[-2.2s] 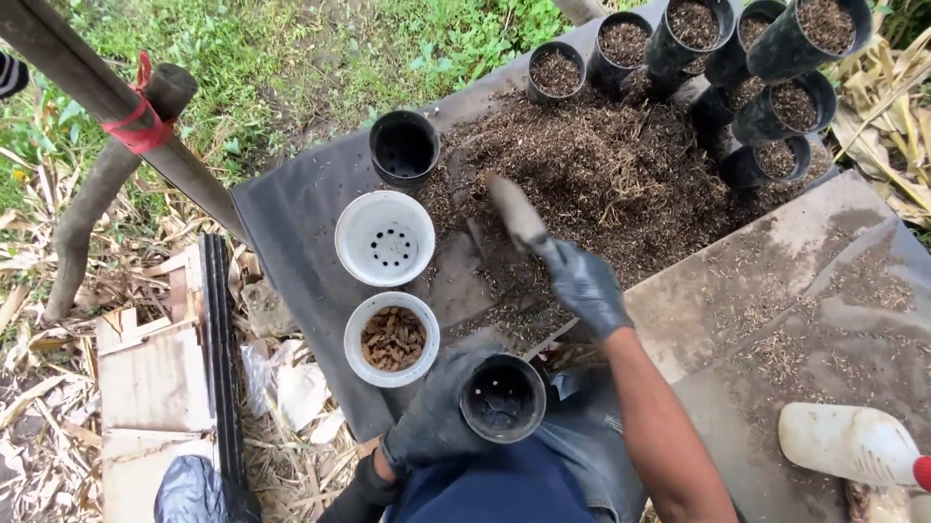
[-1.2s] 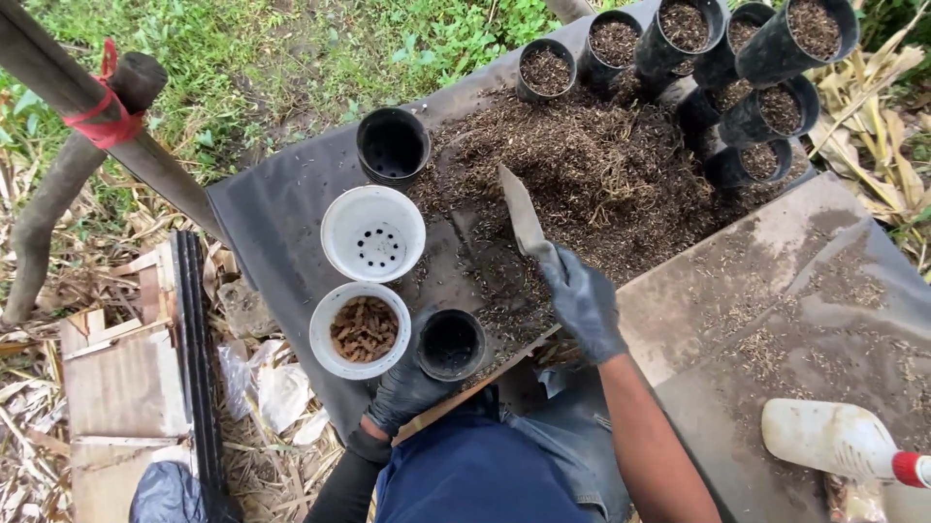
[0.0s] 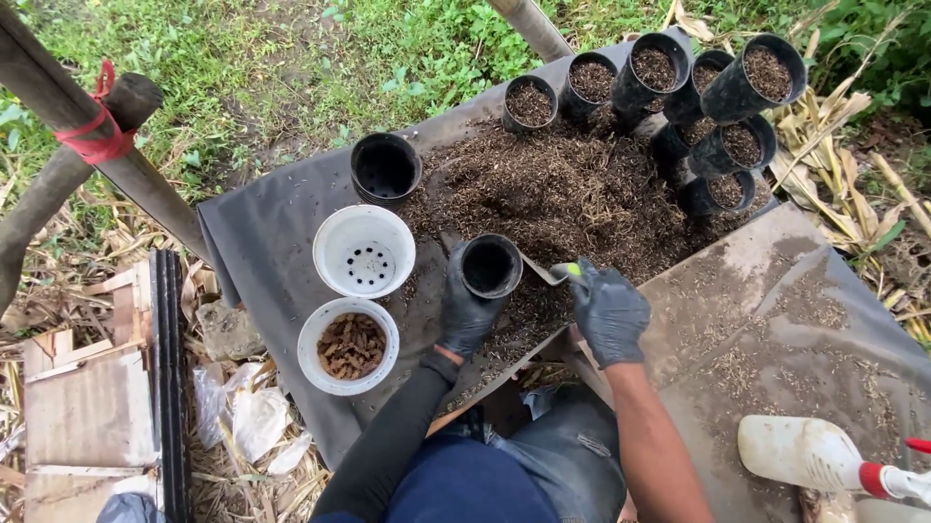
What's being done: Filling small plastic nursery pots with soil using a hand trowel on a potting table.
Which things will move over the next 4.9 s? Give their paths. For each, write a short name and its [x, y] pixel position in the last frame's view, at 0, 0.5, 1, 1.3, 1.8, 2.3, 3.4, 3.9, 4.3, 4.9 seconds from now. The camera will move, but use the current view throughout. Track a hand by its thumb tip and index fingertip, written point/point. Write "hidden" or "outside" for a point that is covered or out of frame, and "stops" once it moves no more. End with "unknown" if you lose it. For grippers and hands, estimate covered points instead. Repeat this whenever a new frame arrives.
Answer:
small black nursery pot: [489, 267] [490, 258] [492, 252] [498, 247] [503, 242] [500, 241] [475, 240] [461, 237] [450, 244] [476, 242]
hand trowel with grey and green handle: [560, 273] [575, 261] [592, 265] [616, 270] [584, 253] [563, 231] [619, 247] [560, 216] [568, 284] [566, 255]
left hand: [513, 284]/[465, 241] [509, 274]/[475, 239] [510, 272]/[477, 240] [516, 266]/[481, 231] [520, 257]/[504, 225] [519, 258]/[499, 224] [499, 253]/[454, 229] [482, 263]/[448, 236] [477, 255]/[445, 240] [493, 262]/[454, 233]
right hand: [571, 287]/[581, 266] [641, 262]/[635, 256] [647, 254]/[629, 240] [683, 265]/[656, 245] [638, 227]/[612, 221] [585, 189]/[574, 196] [668, 234]/[649, 242] [566, 203]/[559, 211] [624, 254]/[595, 272] [627, 246]/[598, 247]

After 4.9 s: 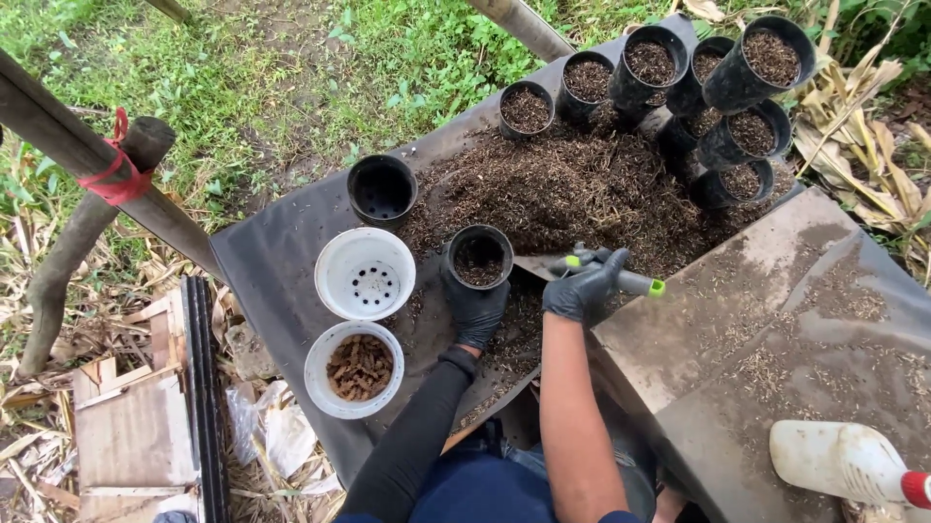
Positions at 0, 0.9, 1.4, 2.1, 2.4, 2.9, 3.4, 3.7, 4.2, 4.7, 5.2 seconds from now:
small black nursery pot: [479, 259] [504, 267] [503, 269] [499, 267] [479, 264] [491, 265] [497, 269] [500, 268] [495, 269] [460, 266] [489, 267]
hand trowel with grey and green handle: [572, 266] [588, 280] [564, 268] [566, 271] [636, 293] [604, 279] [614, 277] [584, 276] [564, 269] [563, 288] [619, 276]
left hand: [498, 277]/[455, 251] [514, 286]/[497, 254] [518, 284]/[497, 263] [515, 287]/[492, 258] [501, 274]/[461, 254] [515, 278]/[474, 253] [513, 279]/[487, 256] [512, 282]/[490, 261] [511, 284]/[490, 254] [501, 280]/[462, 253] [513, 278]/[468, 252]
right hand: [635, 252]/[604, 256] [669, 272]/[624, 278] [593, 236]/[573, 258] [615, 235]/[591, 246] [711, 278]/[667, 287] [686, 290]/[640, 294] [702, 284]/[651, 293] [621, 266]/[591, 278] [617, 239]/[587, 258] [642, 274]/[606, 283] [708, 287]/[663, 293]

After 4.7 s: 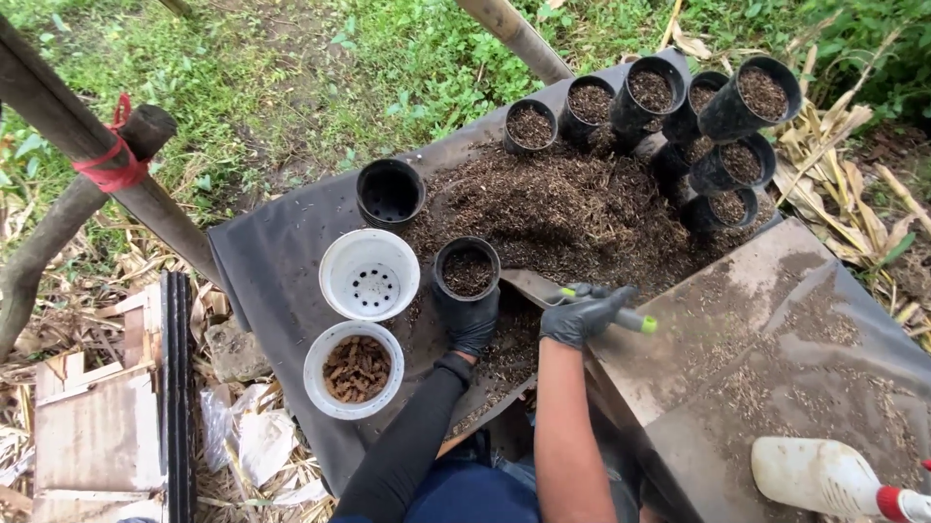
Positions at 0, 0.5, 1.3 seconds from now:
small black nursery pot: [467, 270] [495, 273] [501, 274]
hand trowel with grey and green handle: [564, 298] [621, 288] [591, 274]
left hand: [506, 287]/[470, 258] [517, 285]/[476, 258] [520, 289]/[494, 259]
right hand: [642, 289]/[606, 296] [706, 303]/[663, 307] [682, 261]/[632, 277]

